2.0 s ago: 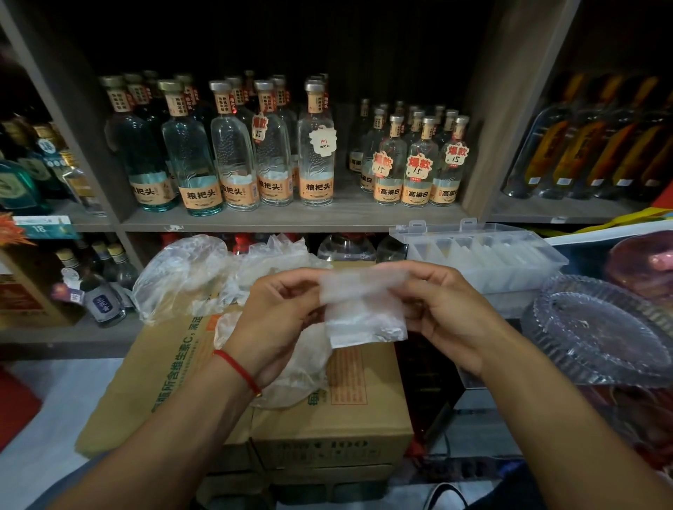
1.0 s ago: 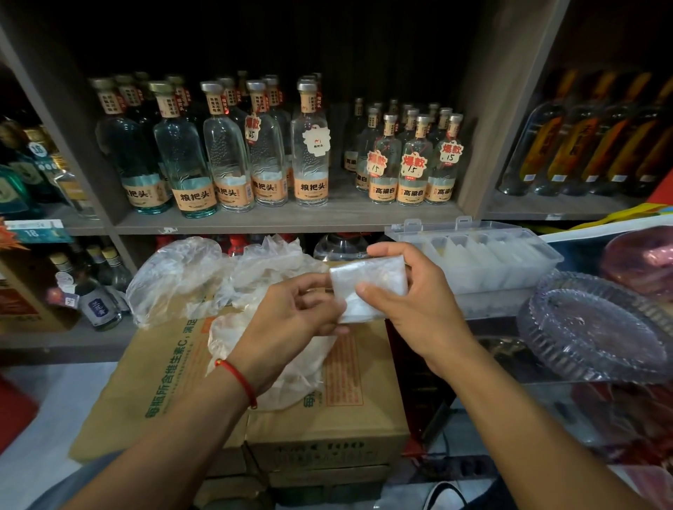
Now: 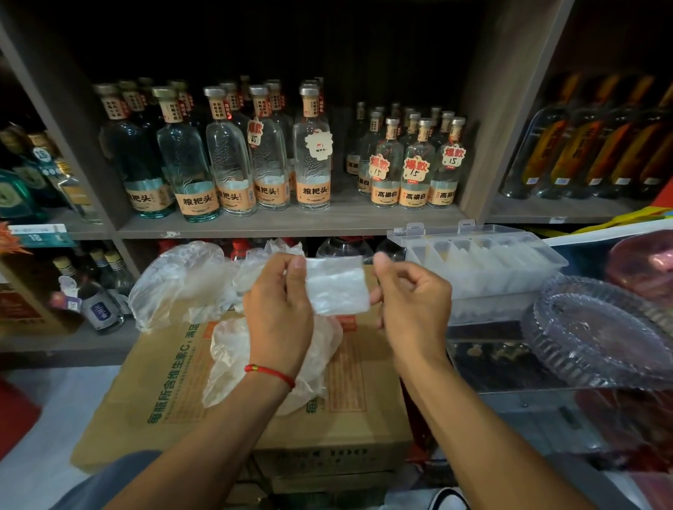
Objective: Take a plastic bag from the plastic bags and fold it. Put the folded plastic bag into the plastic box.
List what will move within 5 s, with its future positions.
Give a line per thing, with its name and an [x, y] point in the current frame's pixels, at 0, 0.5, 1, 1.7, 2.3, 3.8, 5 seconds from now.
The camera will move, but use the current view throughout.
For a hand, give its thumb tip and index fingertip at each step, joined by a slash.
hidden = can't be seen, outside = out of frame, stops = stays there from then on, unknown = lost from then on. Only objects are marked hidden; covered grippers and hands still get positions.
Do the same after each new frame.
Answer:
small folded translucent plastic bag: [336, 286] [341, 296] [349, 296] [353, 295] [356, 310] [356, 295] [449, 278]
left hand: [295, 257]/[303, 278] [316, 264]/[322, 286] [316, 262]/[324, 286] [321, 281]/[331, 299] [338, 291]/[349, 309] [328, 276]/[342, 295] [438, 247]/[438, 272]
right hand: [381, 253]/[371, 275] [341, 260]/[343, 270] [331, 276]/[339, 273] [356, 268]/[347, 266] [360, 281]/[350, 259] [337, 266]/[339, 281] [465, 262]/[448, 272]

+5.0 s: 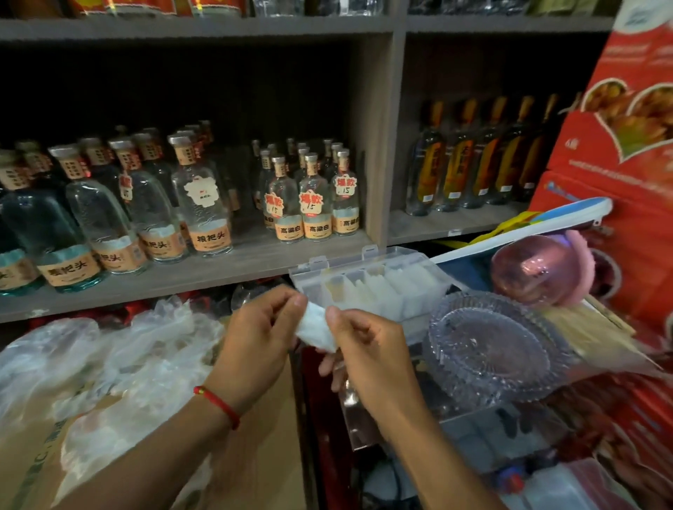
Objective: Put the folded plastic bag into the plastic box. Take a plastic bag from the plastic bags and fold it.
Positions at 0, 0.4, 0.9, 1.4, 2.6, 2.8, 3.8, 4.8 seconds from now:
small folded translucent plastic bag: [317, 326] [354, 294] [365, 278] [368, 277] [357, 291] [357, 290] hidden hidden
translucent plastic bag with handles: hidden hidden hidden hidden hidden hidden [159, 407] [171, 389]
crumpled translucent plastic bag: [131, 442] [131, 442] [131, 442] [131, 442] [131, 442] [131, 442] [156, 476] [138, 495]
left hand: [303, 295]/[307, 321] [331, 275]/[344, 293] [349, 264]/[348, 266] [361, 266]/[372, 263] [341, 273]/[359, 271] [349, 276]/[358, 281] [128, 431]/[143, 394] [149, 364]/[147, 371]
right hand: [327, 308]/[315, 320] [361, 295]/[357, 301] [357, 286]/[365, 260] [372, 271]/[374, 263] [370, 292]/[364, 294] [365, 296]/[363, 291] [191, 393]/[194, 388] [186, 291]/[205, 296]

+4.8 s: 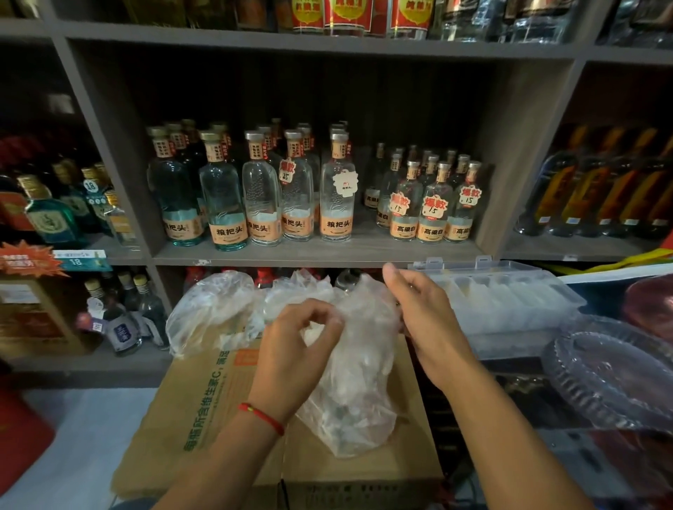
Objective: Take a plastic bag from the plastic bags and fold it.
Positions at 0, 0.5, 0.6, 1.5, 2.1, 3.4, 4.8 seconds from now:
translucent plastic bag with handles: [355, 342] [327, 344] [321, 344] [344, 347] [322, 362] [297, 349] [302, 340]
left hand: [338, 318]/[339, 323] [310, 302]/[316, 320] [307, 303]/[313, 321] [313, 324]/[322, 318] [307, 305]/[305, 300] [223, 297]/[229, 295] [223, 292]/[232, 302]
right hand: [383, 264]/[379, 272] [337, 358]/[335, 283] [335, 371]/[323, 310] [391, 296]/[390, 303] [370, 321]/[364, 306] [390, 332]/[386, 311] [411, 295]/[411, 288]

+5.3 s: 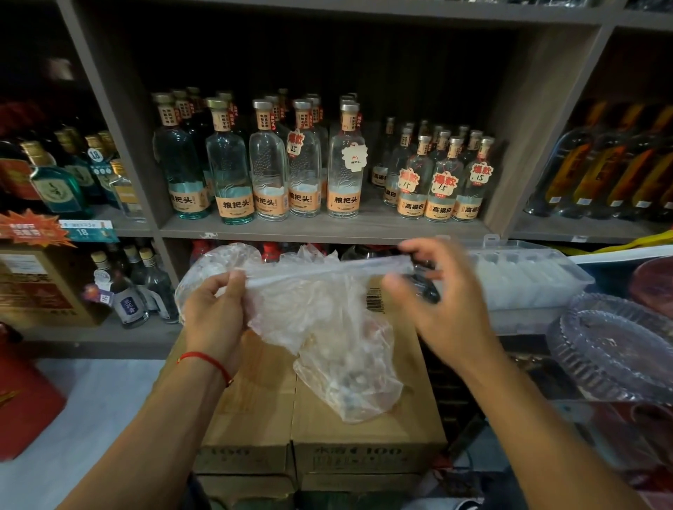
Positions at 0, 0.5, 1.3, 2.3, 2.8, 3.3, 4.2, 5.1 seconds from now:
translucent plastic bag with handles: [310, 300] [321, 308] [307, 297] [308, 311] [319, 311] [320, 281] [396, 236] [377, 269]
left hand: [241, 272]/[249, 278] [319, 336]/[322, 299] [242, 271]/[245, 265] [233, 270]/[234, 270] [234, 273]/[232, 272] [239, 209]/[240, 219] [335, 212]/[342, 231] [330, 264]/[312, 223]
right hand: [383, 276]/[399, 243] [338, 305]/[334, 283] [369, 297]/[373, 253] [416, 272]/[415, 254] [431, 263]/[425, 250] [438, 257]/[434, 249] [460, 218]/[439, 246] [436, 259]/[442, 229]

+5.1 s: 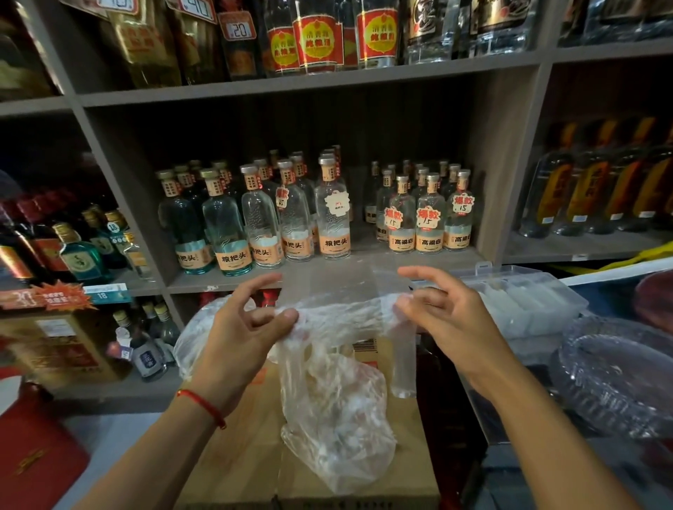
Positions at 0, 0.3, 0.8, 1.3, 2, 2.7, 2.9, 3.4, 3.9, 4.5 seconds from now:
translucent plastic bag with handles: [342, 313] [342, 328] [349, 337] [350, 359] [337, 368] [335, 363] [317, 348] [313, 353] [321, 345] [331, 354]
left hand: [295, 313]/[280, 275] [291, 319]/[293, 298] [292, 321]/[287, 321] [289, 311]/[292, 308] [274, 314]/[286, 327] [294, 327]/[298, 296] [274, 321]/[278, 298] [260, 324]/[271, 310] [279, 334]/[281, 302] [285, 330]/[286, 334]
right hand: [399, 299]/[401, 269] [394, 318]/[391, 297] [398, 310]/[395, 300] [391, 302]/[385, 321] [387, 289]/[388, 318] [402, 277]/[370, 306] [356, 326]/[377, 290] [356, 332]/[353, 314] [362, 329]/[360, 312] [367, 327]/[367, 325]

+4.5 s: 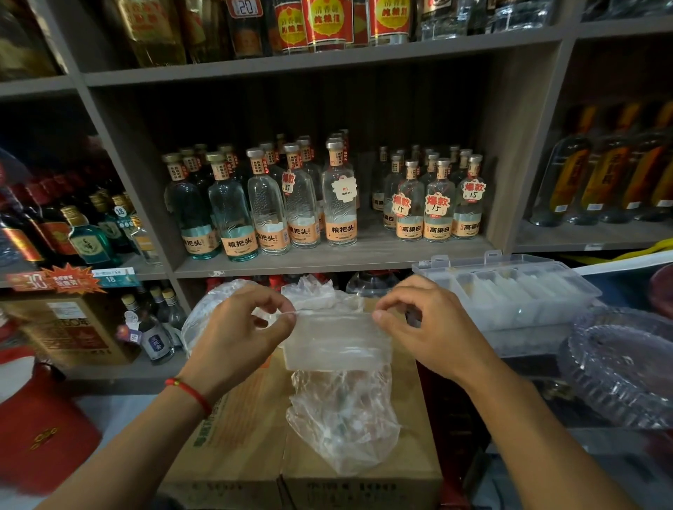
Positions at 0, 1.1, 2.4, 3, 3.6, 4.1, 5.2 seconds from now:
translucent plastic bag with handles: [336, 339] [381, 365] [365, 342] [365, 336] [355, 344] [357, 340] [352, 308]
left hand: [291, 314]/[292, 318] [332, 328]/[333, 325] [342, 343]/[341, 347] [341, 341]/[343, 341] [327, 338]/[333, 326] [325, 329]/[335, 314] [326, 280]/[335, 302]
right hand: [373, 312]/[374, 311] [378, 298]/[372, 298] [353, 325]/[358, 312] [350, 345]/[353, 333] [387, 302]/[358, 306] [347, 342]/[350, 309] [363, 272]/[363, 302]

